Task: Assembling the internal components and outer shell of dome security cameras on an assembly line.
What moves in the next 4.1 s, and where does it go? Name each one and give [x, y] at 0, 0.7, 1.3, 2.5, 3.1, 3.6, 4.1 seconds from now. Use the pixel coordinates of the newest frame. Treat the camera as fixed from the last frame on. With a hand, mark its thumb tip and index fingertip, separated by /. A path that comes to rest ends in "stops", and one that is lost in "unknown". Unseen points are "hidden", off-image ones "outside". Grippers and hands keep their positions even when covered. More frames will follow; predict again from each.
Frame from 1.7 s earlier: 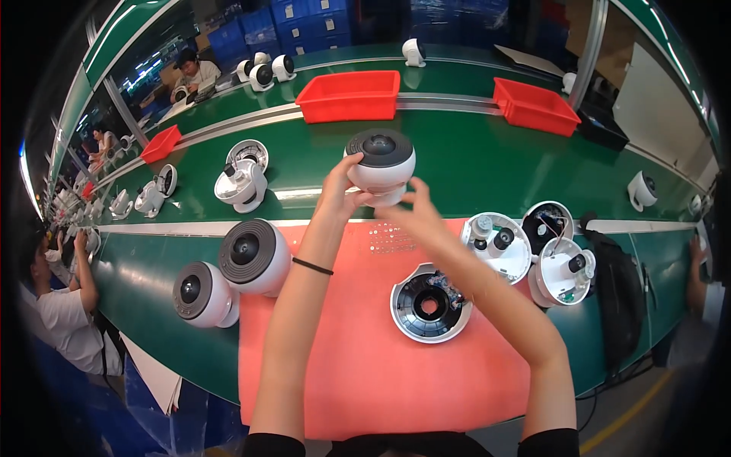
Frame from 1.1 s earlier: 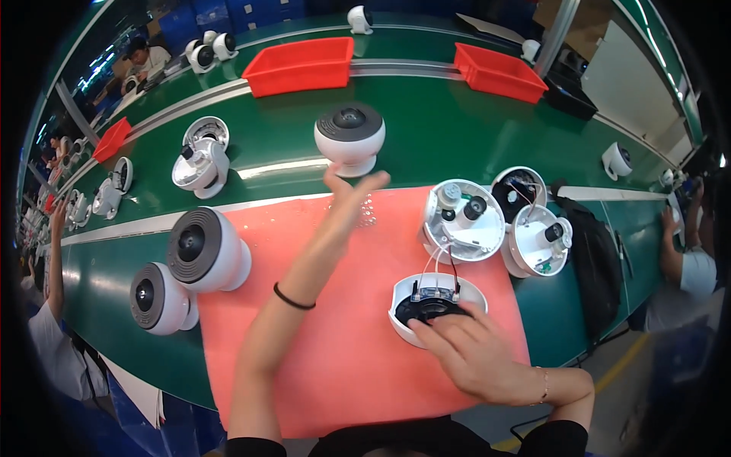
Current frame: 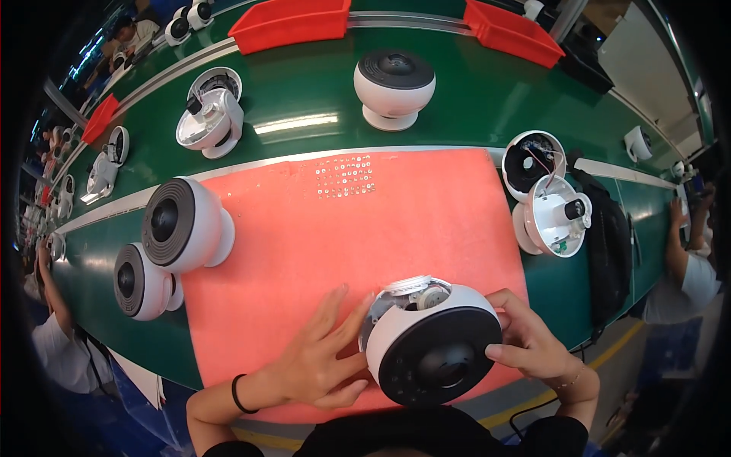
white dome camera: [429, 340] [432, 330] [433, 316] [418, 324] [413, 318] [425, 334] [427, 340]
left hand: [363, 380]/[364, 354] [392, 368]/[364, 322] [399, 353]/[368, 321] [380, 413]/[370, 390] [368, 384]/[361, 385] [385, 410]/[375, 408] [392, 421]/[390, 400]
right hand: [482, 354]/[475, 309] [479, 338]/[489, 322] [470, 309]/[491, 301] [463, 379]/[470, 378] [461, 396]/[440, 366] [464, 404]/[447, 372] [458, 407]/[458, 392]

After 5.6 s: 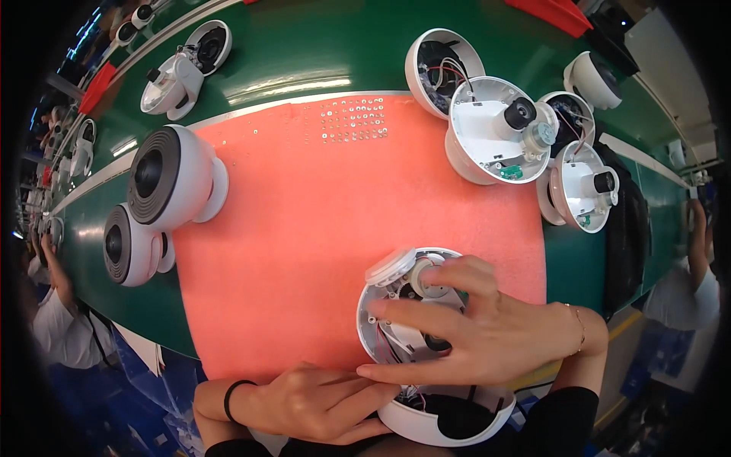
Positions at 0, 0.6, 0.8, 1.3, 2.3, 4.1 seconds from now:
white dome camera: [418, 318] [434, 323] [431, 321] [432, 315] [422, 319] [135, 26]
white dome camera: [175, 85] [175, 85] [175, 85] [175, 85] [175, 85] [294, 19]
left hand: [385, 415]/[390, 378] [398, 382]/[383, 346] [394, 371]/[377, 345] [397, 358]/[342, 348] [397, 357]/[339, 341] [105, 34]/[143, 27]
right hand: [429, 360]/[399, 367] [470, 342]/[456, 319] [520, 343]/[500, 313] [469, 298]/[476, 269] [452, 387]/[427, 322] [238, 25]/outside

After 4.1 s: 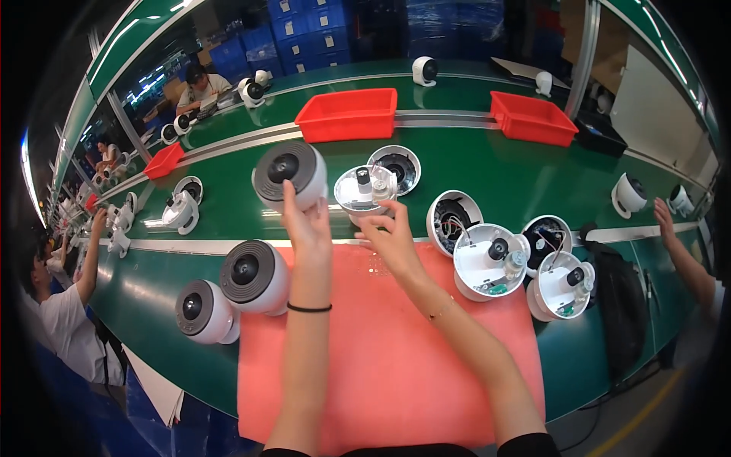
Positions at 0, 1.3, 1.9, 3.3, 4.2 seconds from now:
white dome camera: [290, 177] hidden [484, 188] stops
white dome camera: [367, 190] [331, 218] [344, 377] [366, 385] [369, 383]
left hand: [285, 182]/[294, 179] [280, 226]/[308, 225] [364, 356]/[362, 350] [347, 409]/[321, 394] [351, 404]/[320, 396]
right hand: [363, 217]/[381, 200] [462, 294]/[457, 254] [412, 433]/[399, 425] [383, 378]/[386, 361] [371, 402]/[361, 381]

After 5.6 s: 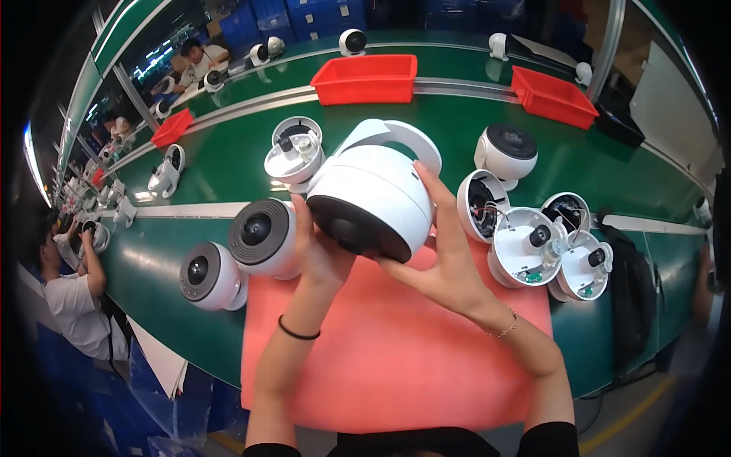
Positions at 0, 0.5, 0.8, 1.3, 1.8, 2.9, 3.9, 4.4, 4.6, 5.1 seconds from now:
white dome camera: [371, 197] [372, 168] [370, 171] [413, 142] [411, 141] [175, 257] stops
white dome camera: [294, 157] [294, 157] [294, 157] [294, 157] [294, 157] [356, 162] [361, 363] [366, 364] [395, 350] [428, 336]
left hand: [292, 194]/[334, 176] [318, 157]/[351, 128] [328, 160]/[364, 138] [350, 128]/[368, 134] [347, 135]/[357, 126] [152, 266]/[165, 264] [272, 411]/[308, 385] [330, 426]/[351, 388] [382, 423]/[393, 389] [439, 412]/[433, 385]
right hand: [383, 267]/[417, 166] [387, 208]/[418, 126] [373, 204]/[406, 131] [427, 145]/[408, 139] [433, 142]/[395, 140] [368, 172]/[384, 152] [333, 393]/[333, 349] outside/[375, 448] [440, 446]/[456, 409] [474, 417]/[485, 386]

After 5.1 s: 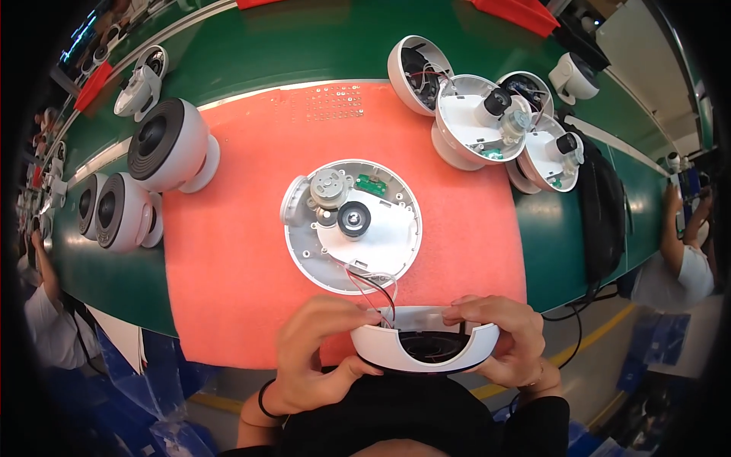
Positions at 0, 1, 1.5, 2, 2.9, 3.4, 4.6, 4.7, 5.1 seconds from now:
white dome camera: [352, 227] [355, 230] [361, 237] [342, 312] [265, 244] [283, 200] [283, 200] [285, 201] [288, 204]
left hand: [389, 364]/[371, 315] [390, 357]/[346, 310] [360, 351]/[308, 301] [248, 347]/[284, 313] [288, 317]/[311, 305] [259, 276]/[260, 246] [278, 251]/[233, 254] [279, 248]/[235, 253] [279, 251]/[238, 258]
right hand: [451, 363]/[464, 312] [441, 373]/[464, 289] [430, 386]/[426, 329] [403, 280]/[376, 282] [367, 296]/[354, 290] [341, 205]/[315, 160] [320, 175]/[342, 161] [316, 171]/[341, 161] [313, 176]/[337, 144]

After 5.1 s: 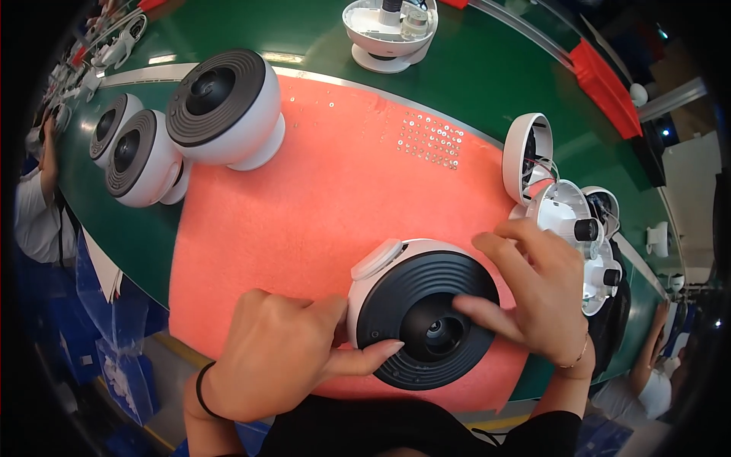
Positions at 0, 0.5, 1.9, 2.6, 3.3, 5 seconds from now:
white dome camera: [423, 314] [413, 317] outside outside outside outside
open white dome camera: [389, 32] [389, 32] [389, 32] [389, 32] [665, 48] [410, 259]
right hand: [461, 291]/[495, 261] [430, 399]/[424, 326] unknown

